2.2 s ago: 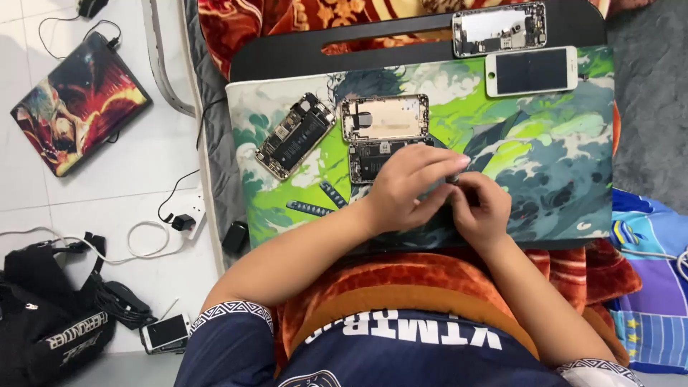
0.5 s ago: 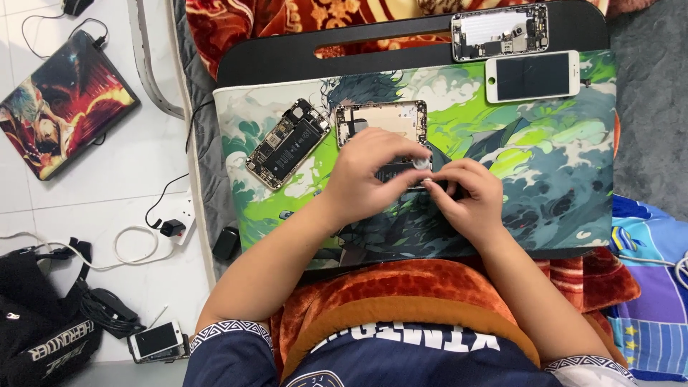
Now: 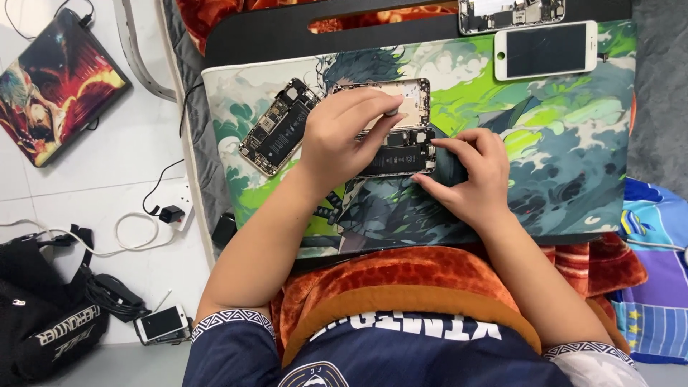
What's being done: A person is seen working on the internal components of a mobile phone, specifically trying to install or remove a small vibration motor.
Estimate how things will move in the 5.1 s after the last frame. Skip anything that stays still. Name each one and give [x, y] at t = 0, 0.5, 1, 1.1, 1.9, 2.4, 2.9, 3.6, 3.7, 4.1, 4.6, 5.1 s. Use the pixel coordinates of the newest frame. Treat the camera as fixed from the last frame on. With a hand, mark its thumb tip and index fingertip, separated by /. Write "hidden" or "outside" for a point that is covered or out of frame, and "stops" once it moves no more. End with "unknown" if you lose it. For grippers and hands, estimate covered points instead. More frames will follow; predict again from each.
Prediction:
left hand: [398, 108]/[400, 99] [397, 110]/[400, 104] [395, 111]/[399, 104] [395, 111]/[400, 105] [382, 156]/[414, 138] [375, 157]/[399, 114] [383, 161]/[415, 127] [380, 148]/[402, 110] [395, 144]/[410, 109] [387, 125]/[378, 90] [393, 123]/[398, 95] [391, 123]/[396, 92]

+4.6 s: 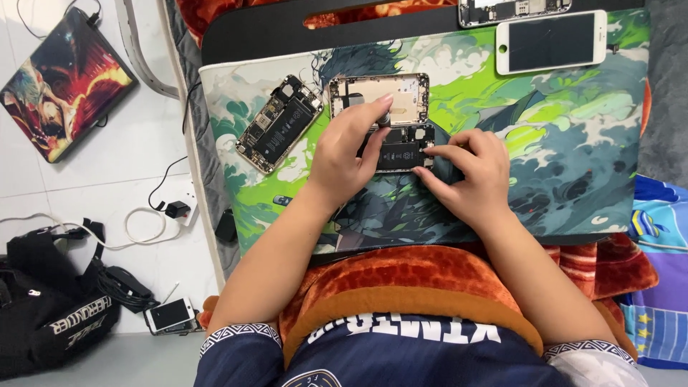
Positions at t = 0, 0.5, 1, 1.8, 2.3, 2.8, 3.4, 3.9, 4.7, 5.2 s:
small gray precision screwdriver: [383, 118] [382, 117] [406, 137] [412, 138] [410, 136] [413, 138] [418, 146] [351, 108] [375, 114] [376, 114]
left hand: [388, 125]/[391, 97] [386, 125]/[389, 94] [414, 150]/[400, 109] [419, 152]/[407, 112] [416, 151]/[401, 109] [419, 152]/[405, 112] [425, 157]/[418, 122] [359, 115]/[342, 82] [382, 121]/[378, 91] [384, 122]/[382, 93]

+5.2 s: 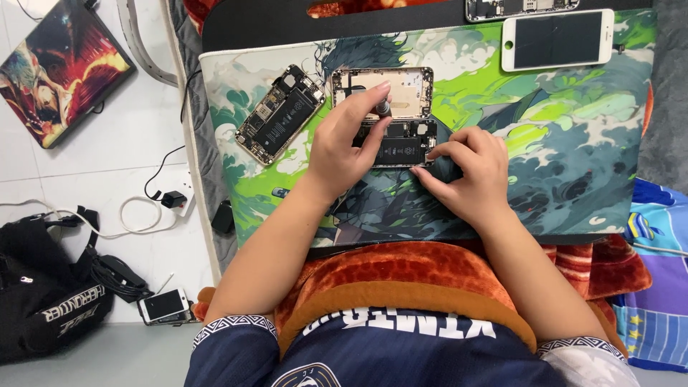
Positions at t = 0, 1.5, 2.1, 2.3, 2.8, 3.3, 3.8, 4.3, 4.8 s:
small gray precision screwdriver: [383, 108] hidden hidden hidden hidden hidden [365, 94] [331, 79] [387, 105]
left hand: [390, 116]/[390, 85] [404, 122]/[410, 124] [398, 121]/[398, 129] [415, 130]/[406, 127] [411, 123]/[410, 124] [402, 121]/[412, 121] [377, 103]/[350, 60] [351, 94]/[298, 53] [394, 113]/[392, 77]

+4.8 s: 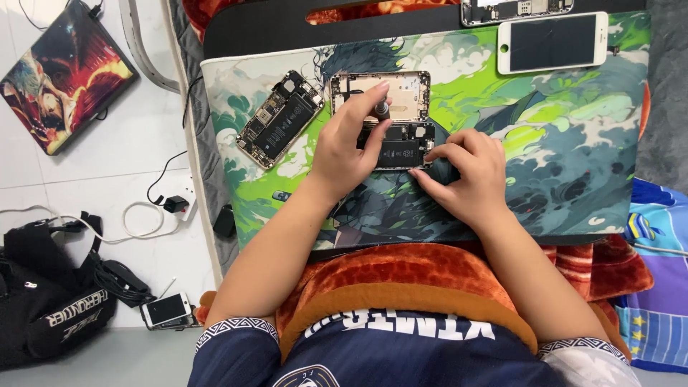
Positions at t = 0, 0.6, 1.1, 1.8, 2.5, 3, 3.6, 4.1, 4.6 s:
left hand: [389, 118]/[386, 83] [393, 123]/[398, 93] [396, 124]/[402, 94] [395, 124]/[402, 96] [392, 123]/[397, 92] [390, 127]/[396, 97] [362, 134]/[391, 101] [380, 145]/[418, 130] [375, 143]/[412, 122]

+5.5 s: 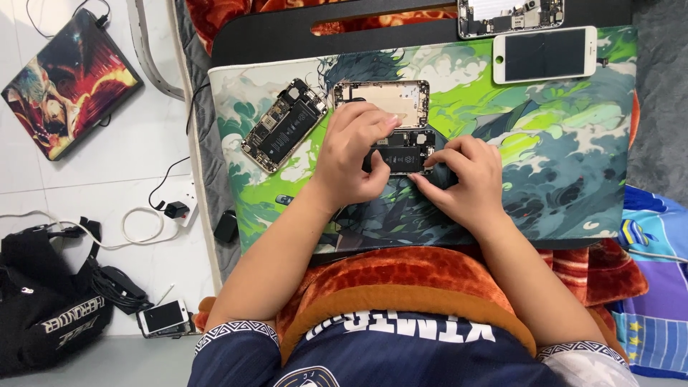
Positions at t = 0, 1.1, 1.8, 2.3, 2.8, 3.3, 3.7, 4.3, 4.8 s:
left hand: [373, 149]/[401, 117] [382, 156]/[408, 126] [407, 148]/[410, 145] [404, 139]/[410, 142] [409, 136]/[415, 135] [407, 135]/[409, 135] [401, 133]/[412, 130] [409, 136]/[408, 137] [409, 143]/[420, 133]

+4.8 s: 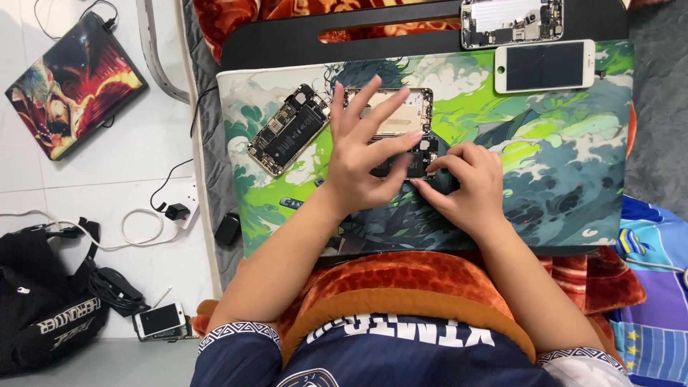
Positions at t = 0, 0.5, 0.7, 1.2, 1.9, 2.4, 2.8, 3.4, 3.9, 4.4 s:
left hand: [412, 148]/[423, 137] [421, 146]/[413, 140] [408, 141]/[412, 146] [415, 140]/[409, 143] [410, 140]/[421, 141] [430, 163]/[421, 150] [420, 150]/[416, 151] [416, 151]/[415, 151] [417, 151]/[417, 154] [419, 151]/[422, 144]

